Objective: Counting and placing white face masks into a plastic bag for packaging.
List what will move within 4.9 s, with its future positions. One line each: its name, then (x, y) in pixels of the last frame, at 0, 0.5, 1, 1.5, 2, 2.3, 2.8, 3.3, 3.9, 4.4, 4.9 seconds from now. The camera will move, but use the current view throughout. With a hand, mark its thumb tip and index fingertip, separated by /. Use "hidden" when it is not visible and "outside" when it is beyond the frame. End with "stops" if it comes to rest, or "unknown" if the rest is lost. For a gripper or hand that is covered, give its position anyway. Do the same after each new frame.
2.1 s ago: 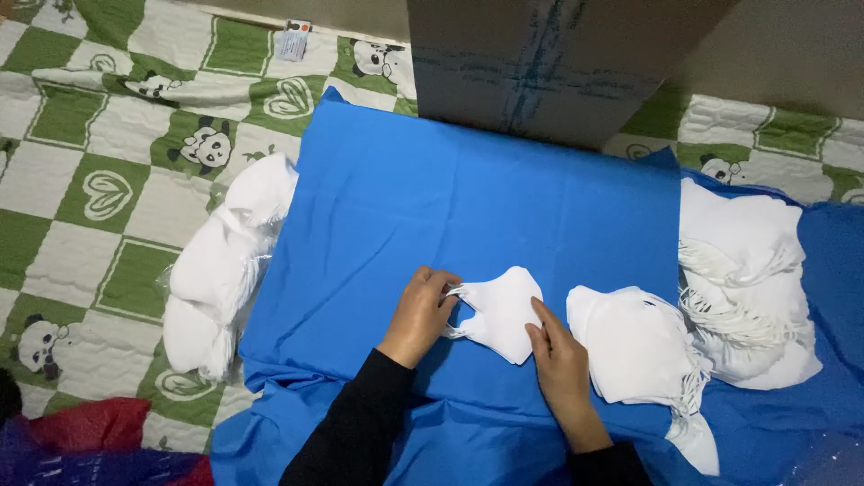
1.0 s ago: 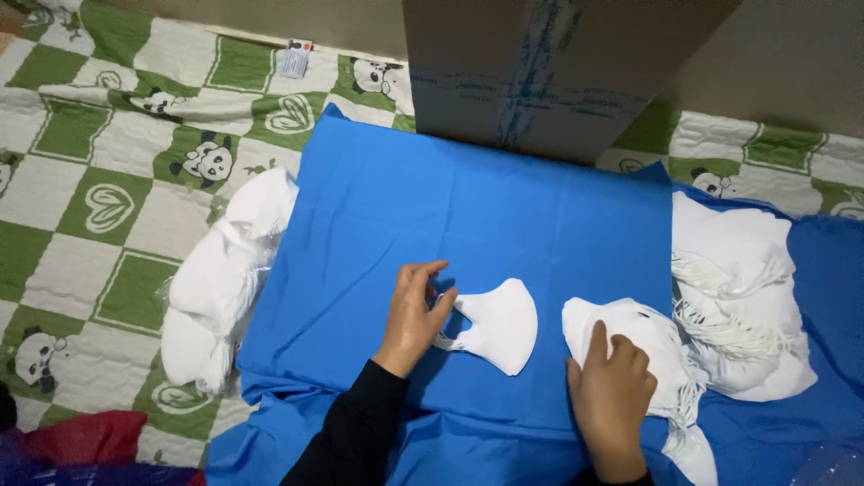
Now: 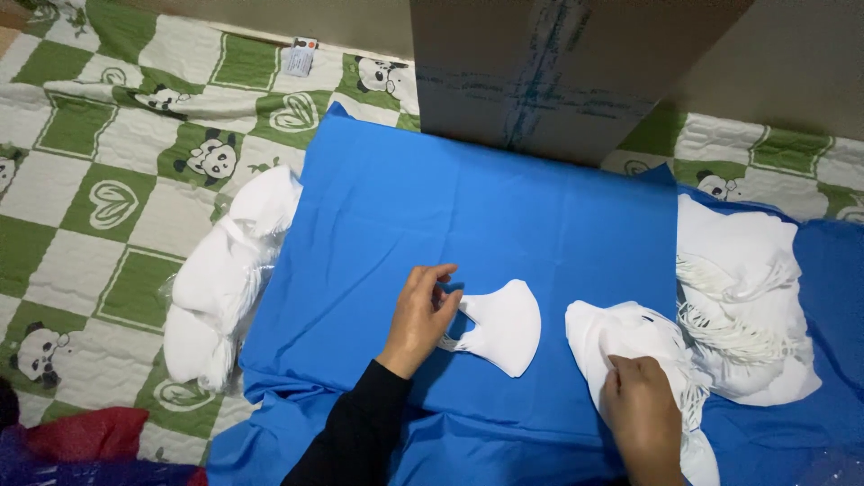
white face mask: (632, 354) (563, 387) (521, 349) (516, 330) (503, 323) (502, 322) (505, 321) stops
white face mask: hidden hidden hidden hidden hidden hidden (625, 355) (625, 355) (631, 353) (644, 365) (547, 361)
left hand: (457, 295)/(455, 270) (504, 360)/(511, 291) (495, 348)/(494, 340) (470, 313)/(470, 310) (456, 306)/(457, 297) (449, 310)/(455, 291) (448, 315)/(451, 291) (468, 304)/(461, 282) (466, 304)/(461, 284) (467, 301)/(463, 281) (501, 367)/(505, 349)
right hand: (612, 378)/(615, 361) (596, 407)/(601, 391) (550, 367)/(559, 339) (547, 346)/(564, 315) (531, 338)/(540, 310) (527, 338)/(535, 312) (528, 339)/(539, 311) (583, 385)/(607, 341) (591, 390)/(612, 363) (667, 388)/(673, 376) (583, 372)/(572, 376)

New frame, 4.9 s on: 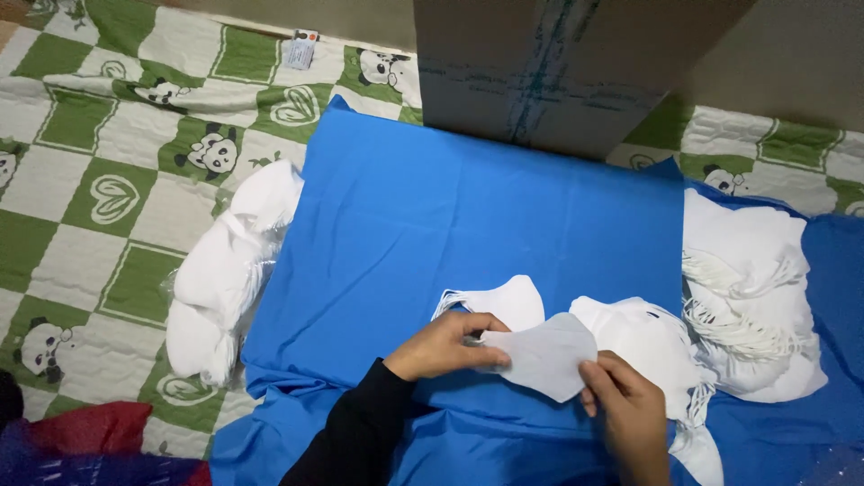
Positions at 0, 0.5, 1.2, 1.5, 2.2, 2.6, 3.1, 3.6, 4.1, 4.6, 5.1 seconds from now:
white face mask: (549, 356) (527, 337) (518, 331) (510, 327) (500, 322) (501, 323) (505, 317) stops
white face mask: hidden hidden hidden hidden hidden (633, 353) (633, 353) (633, 353) (633, 352) (636, 374) (554, 351)
left hand: (503, 362)/(507, 345) (480, 312)/(484, 310) (470, 309)/(473, 296) (463, 308)/(467, 295) (445, 311)/(452, 290) (442, 307)/(448, 295) (461, 289)/(448, 265) (458, 287)/(451, 266) (460, 290)/(454, 268) (462, 292)/(457, 270) (499, 354)/(505, 323)
right hand: (586, 367)/(575, 371) (559, 349)/(560, 330) (552, 343)/(566, 311) (541, 341)/(554, 308) (528, 332)/(526, 307) (529, 334)/(527, 307) (595, 354)/(615, 321) (588, 376)/(621, 332) (588, 386)/(611, 336) (659, 391)/(660, 381) (596, 365)/(595, 344)

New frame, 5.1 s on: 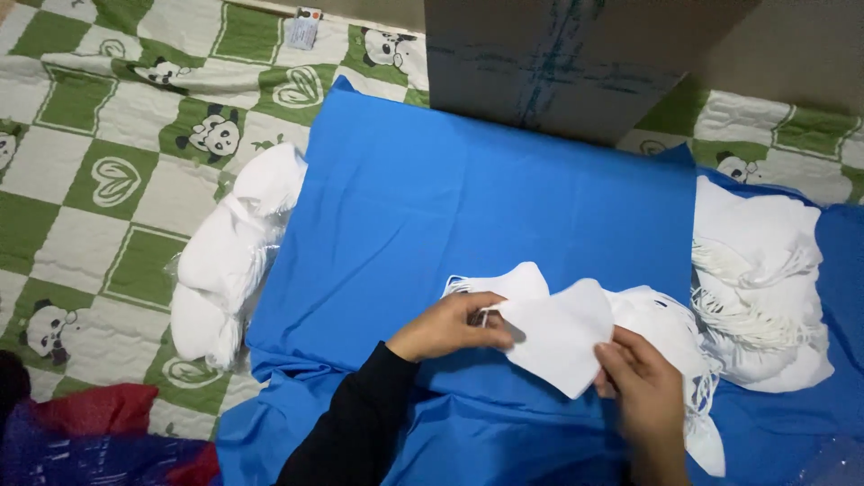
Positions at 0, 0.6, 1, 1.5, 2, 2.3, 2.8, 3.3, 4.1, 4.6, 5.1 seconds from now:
white face mask: (562, 336) (514, 308) (511, 308) (510, 308) (514, 309) (514, 309) (514, 309) (514, 309) hidden hidden hidden
white face mask: hidden hidden hidden (645, 344) (645, 344) (645, 344) (646, 345) (642, 379) (526, 325) (515, 314) (509, 311)
left hand: (505, 339)/(512, 308) (460, 290)/(461, 281) (450, 305)/(461, 273) (447, 302)/(461, 272) (468, 291)/(454, 254) (466, 286)/(454, 254) (465, 287)/(454, 255) (482, 294)/(482, 259) (469, 297)/(474, 285) (453, 296)/(462, 281) (446, 303)/(454, 278)
right hand: (603, 351)/(603, 329) (541, 321)/(547, 294) (537, 321)/(538, 297) (538, 323)/(537, 295) (589, 366)/(638, 327) (596, 375)/(629, 330) (598, 380)/(617, 337) (655, 401)/(658, 392) (560, 326)/(574, 295) (545, 320)/(543, 300) (541, 311)/(535, 293)

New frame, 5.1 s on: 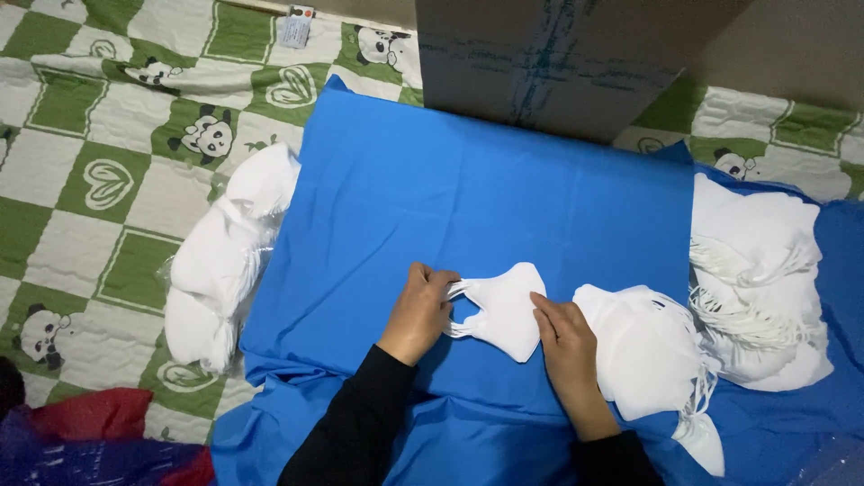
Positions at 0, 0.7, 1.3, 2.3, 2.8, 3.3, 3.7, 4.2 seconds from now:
white face mask: (645, 356) (645, 356) (645, 348) (577, 353) (525, 314) (512, 311) stops
left hand: (444, 304)/(452, 279) (465, 280)/(467, 265) (464, 283)/(467, 268) (512, 331)/(517, 284) (470, 297)/(474, 287) (454, 297)/(458, 280) (440, 309)/(463, 276) (462, 302)/(453, 265)
right hand: (539, 311)/(534, 293) (594, 368)/(645, 340) (595, 380)/(622, 342) (616, 362)/(620, 350) (550, 328)/(565, 291) (537, 326)/(546, 292) (534, 321)/(536, 297) (564, 334)/(573, 301)

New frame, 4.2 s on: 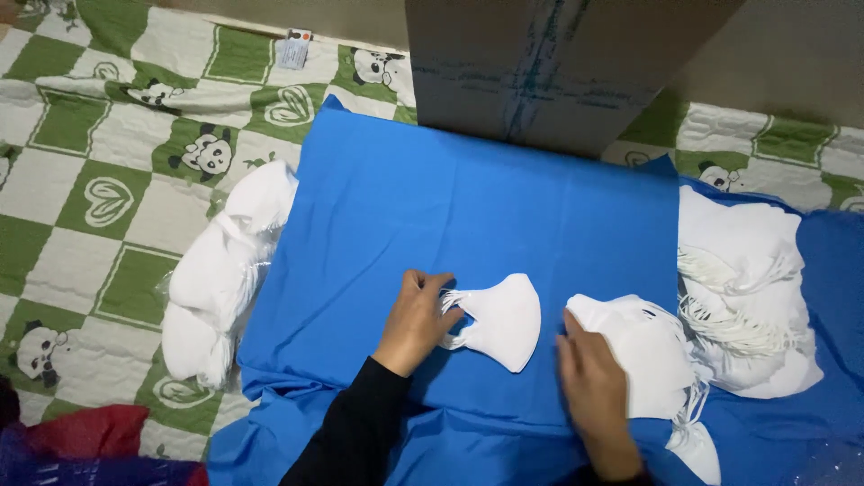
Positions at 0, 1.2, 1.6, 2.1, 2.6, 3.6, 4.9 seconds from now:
white face mask: (644, 362) (643, 362) (652, 369) (548, 338) (508, 325) (496, 325) (489, 310)
left hand: (458, 313)/(448, 277) (459, 297)/(453, 268) (458, 296)/(453, 269) (503, 349)/(511, 309) (458, 303)/(463, 294) (448, 315)/(456, 290) (456, 298)/(445, 262)
right hand: (558, 344)/(566, 311) (622, 394)/(632, 375) (657, 393)/(658, 383) (598, 364)/(597, 351) (546, 349)/(552, 314) (531, 349)/(532, 317) (611, 403)/(634, 370)

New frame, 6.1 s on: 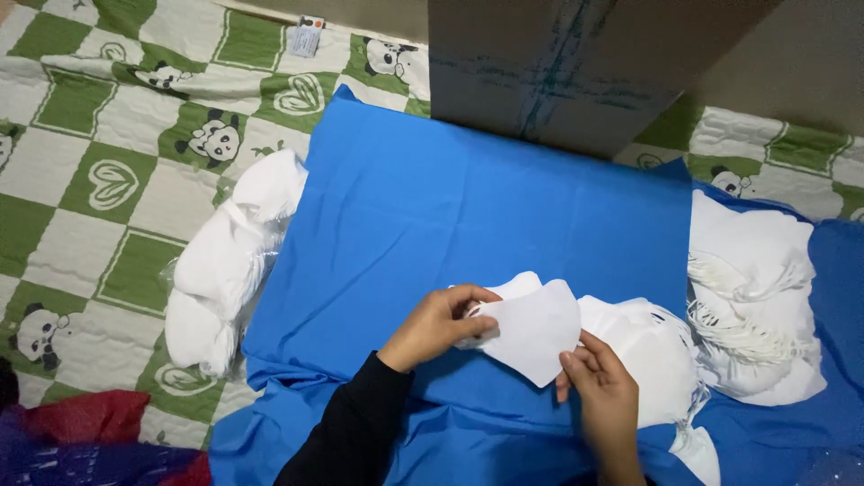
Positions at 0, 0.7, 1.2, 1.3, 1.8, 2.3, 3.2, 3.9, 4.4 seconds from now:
white face mask: (536, 332) (520, 321) (516, 319) (515, 319) (513, 318) (515, 311) (515, 311) (515, 311) hidden
white face mask: hidden hidden hidden hidden (652, 366) (652, 366) (660, 367) (553, 349) (527, 326)
left hand: (491, 323)/(496, 306) (469, 302)/(476, 282) (465, 304)/(473, 280) (463, 309)/(471, 282) (448, 311)/(465, 288) (477, 301)/(465, 263) (469, 293)/(465, 263) (505, 352)/(511, 330) (474, 307)/(478, 301)
right hand: (565, 358)/(575, 332) (546, 345)/(565, 313) (537, 343)/(546, 313) (536, 341)/(545, 313) (534, 341)/(536, 316) (615, 380)/(651, 351) (648, 401)/(653, 388) (587, 371)/(576, 367) (556, 346)/(574, 309)

